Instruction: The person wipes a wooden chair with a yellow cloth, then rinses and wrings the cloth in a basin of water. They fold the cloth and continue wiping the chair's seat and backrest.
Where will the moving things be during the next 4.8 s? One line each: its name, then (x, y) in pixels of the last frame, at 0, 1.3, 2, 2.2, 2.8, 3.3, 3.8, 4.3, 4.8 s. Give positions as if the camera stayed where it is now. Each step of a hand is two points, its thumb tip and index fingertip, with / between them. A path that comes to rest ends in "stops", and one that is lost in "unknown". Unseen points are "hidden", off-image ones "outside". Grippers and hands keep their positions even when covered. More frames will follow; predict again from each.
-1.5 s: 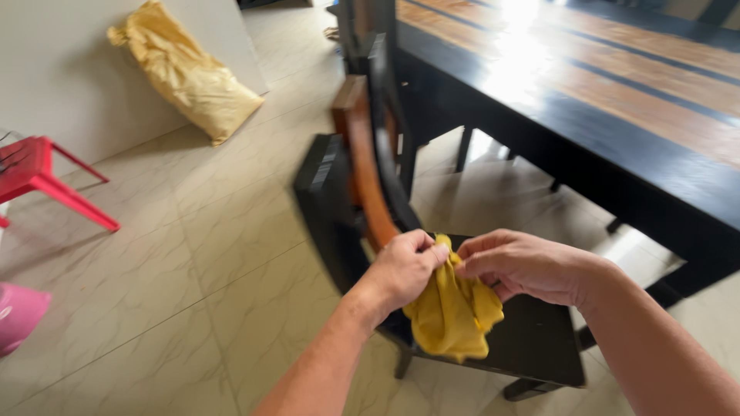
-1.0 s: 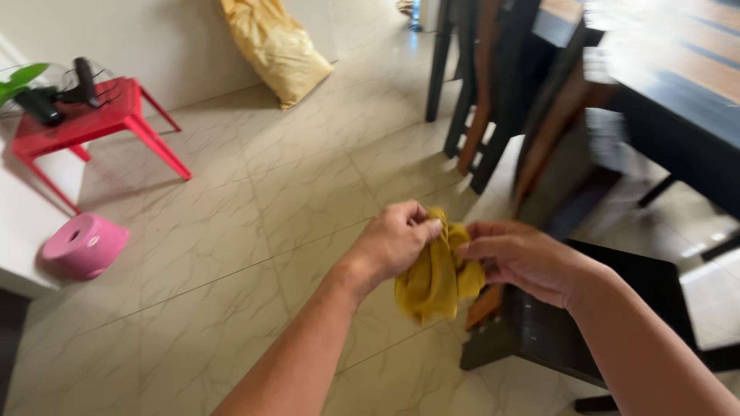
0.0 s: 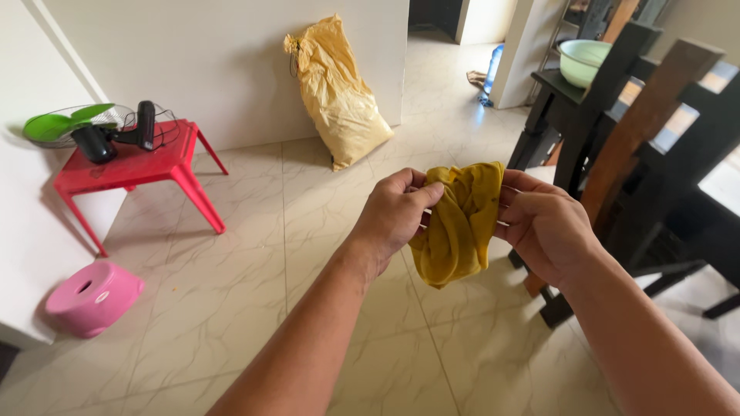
yellow cloth: (458, 222) (501, 47) (559, 31) (575, 24) (598, 58) (602, 93) (604, 109) (608, 97) (609, 96)
left hand: (439, 186)/(440, 192) (475, 6)/(478, 13) outside outside (599, 30)/(608, 33) (601, 89)/(618, 83) (600, 102)/(615, 102) (606, 86)/(612, 88) (595, 86)/(605, 88)
right hand: (511, 208)/(485, 174) (543, 41)/(551, 32) (612, 21)/(612, 20) (626, 17)/(626, 15) (622, 64)/(643, 50) (601, 98)/(623, 91) (598, 117)/(620, 113) (608, 104)/(616, 107) (603, 103)/(620, 105)

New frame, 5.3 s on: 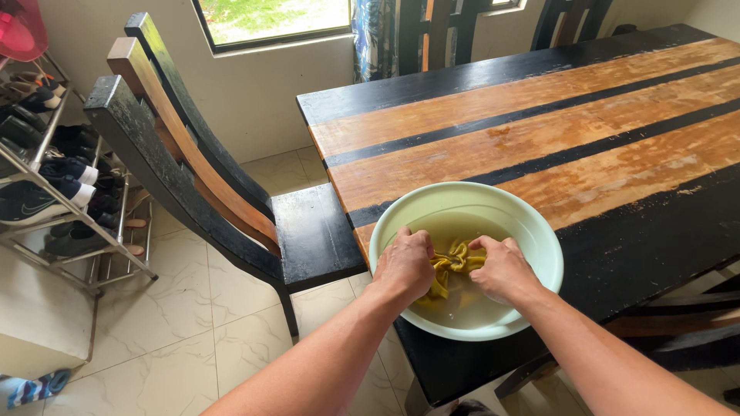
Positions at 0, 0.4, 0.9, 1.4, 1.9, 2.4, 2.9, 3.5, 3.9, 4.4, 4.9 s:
yellow cloth: (453, 263) (454, 264) (444, 267) (438, 265) (431, 263) (425, 262) (432, 263) (433, 285) (449, 303) (449, 303) (461, 284)
left hand: (422, 266)/(429, 253) (454, 290)/(439, 251) (451, 279)/(435, 248) (435, 280)/(423, 251) (440, 289)/(421, 257) (435, 273)/(418, 252) (438, 245)/(433, 239) (430, 270)/(431, 260) (414, 237)/(425, 235) (440, 238)/(446, 238) (469, 254)/(459, 250)
right hand: (477, 275)/(474, 246) (458, 280)/(458, 244) (470, 280)/(451, 251) (459, 286)/(435, 253) (456, 287)/(439, 258) (437, 266)/(438, 243) (442, 249)/(435, 235) (449, 218)/(431, 212) (447, 224)/(445, 231) (463, 241)/(462, 248) (480, 276)/(455, 236)

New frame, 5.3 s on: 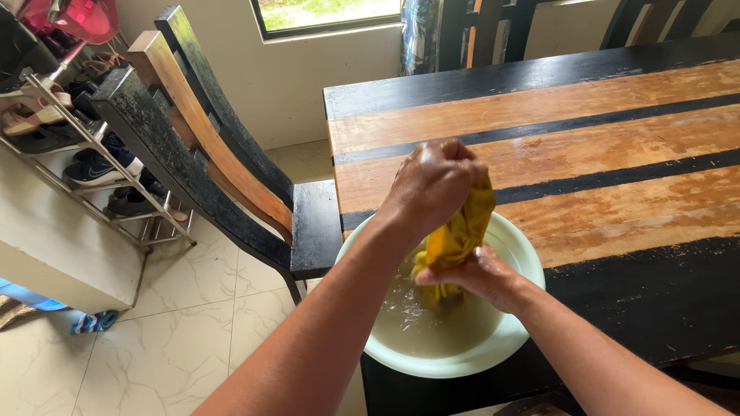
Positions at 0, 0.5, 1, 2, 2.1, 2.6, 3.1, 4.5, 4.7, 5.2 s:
yellow cloth: (458, 231) (441, 255) (433, 242) (437, 278) (436, 279) (438, 263) (482, 279) (440, 259) (438, 273) (443, 258)
left hand: (475, 169)/(472, 175) (405, 244)/(400, 250) (392, 227)/(413, 221) (415, 260)/(409, 254) (414, 262)/(414, 257) (423, 214)/(419, 226) (494, 265)/(498, 238) (420, 198)/(416, 195) (447, 210)/(446, 198) (498, 260)/(518, 241)
right hand: (422, 280)/(426, 252) (457, 242)/(456, 220) (452, 249)/(453, 222) (471, 217)/(468, 244) (471, 214)/(466, 239) (449, 238)/(437, 249) (465, 223)/(447, 241) (440, 238)/(426, 227) (431, 259)/(418, 262) (473, 201)/(441, 220)

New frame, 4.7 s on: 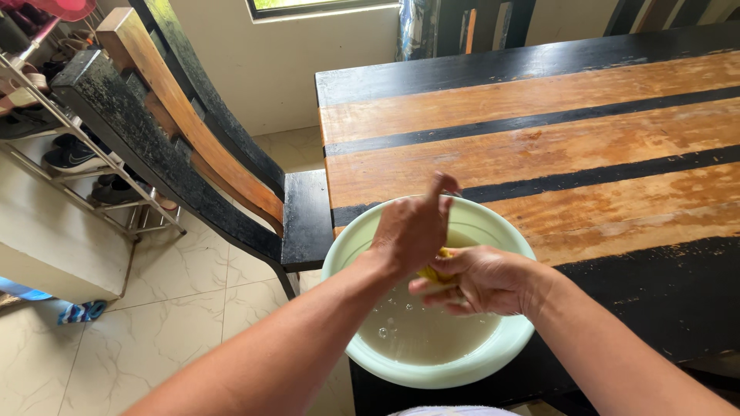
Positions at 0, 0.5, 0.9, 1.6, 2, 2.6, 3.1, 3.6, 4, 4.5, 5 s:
yellow cloth: (437, 268) (442, 254) (447, 240) (408, 291) (416, 267) (426, 239) (484, 256) (475, 218) (449, 237) hidden hidden
left hand: (447, 204)/(447, 192) (499, 259)/(521, 240) (406, 191)/(406, 193) (471, 245)/(476, 247) (458, 270)/(474, 272) (422, 189)/(423, 193) (494, 264)/(511, 238) (465, 194)/(452, 162) (434, 201)/(433, 196) (473, 241)/(488, 240) (459, 258)/(482, 264)
right hand: (429, 255)/(417, 257) (474, 195)/(441, 214) (474, 175)/(490, 210) (377, 339)/(432, 303) (362, 337)/(408, 343) (427, 226)/(429, 205) (480, 210)/(448, 215) (498, 174)/(485, 173) (456, 160)/(474, 212) (387, 328)/(432, 326) (387, 336)/(424, 333)

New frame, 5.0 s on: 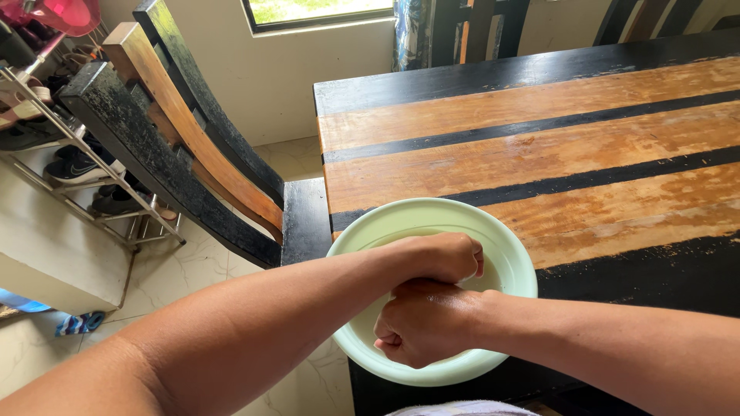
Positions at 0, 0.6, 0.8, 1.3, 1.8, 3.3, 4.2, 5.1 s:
yellow cloth: hidden hidden (425, 226) (479, 217) (499, 193) (396, 201) (436, 242) hidden
left hand: (457, 268)/(479, 274) (454, 260)/(476, 256) (444, 203)/(454, 197) (426, 203)/(429, 195) (409, 264)/(422, 262) (397, 209)/(387, 193) (426, 252)/(425, 233) unknown
right hand: (386, 346)/(422, 342) (385, 331)/(420, 332) (409, 257)/(435, 269) (495, 218)/(516, 217) (522, 195)/(545, 195) (458, 303)/(459, 285) (494, 309)/(489, 294) unknown

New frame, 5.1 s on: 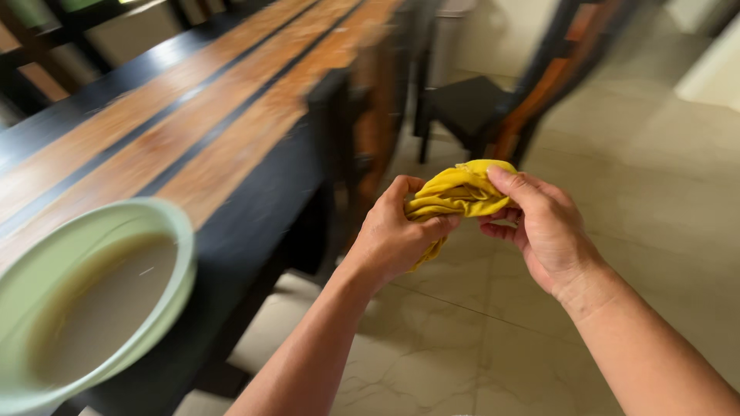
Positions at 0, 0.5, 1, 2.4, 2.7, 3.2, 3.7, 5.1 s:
yellow cloth: (458, 194) (734, 202) outside outside outside outside outside outside
left hand: (455, 221)/(428, 196) (730, 241)/(671, 193) outside outside outside outside outside outside
right hand: (500, 171)/(479, 177) outside outside outside outside outside outside outside

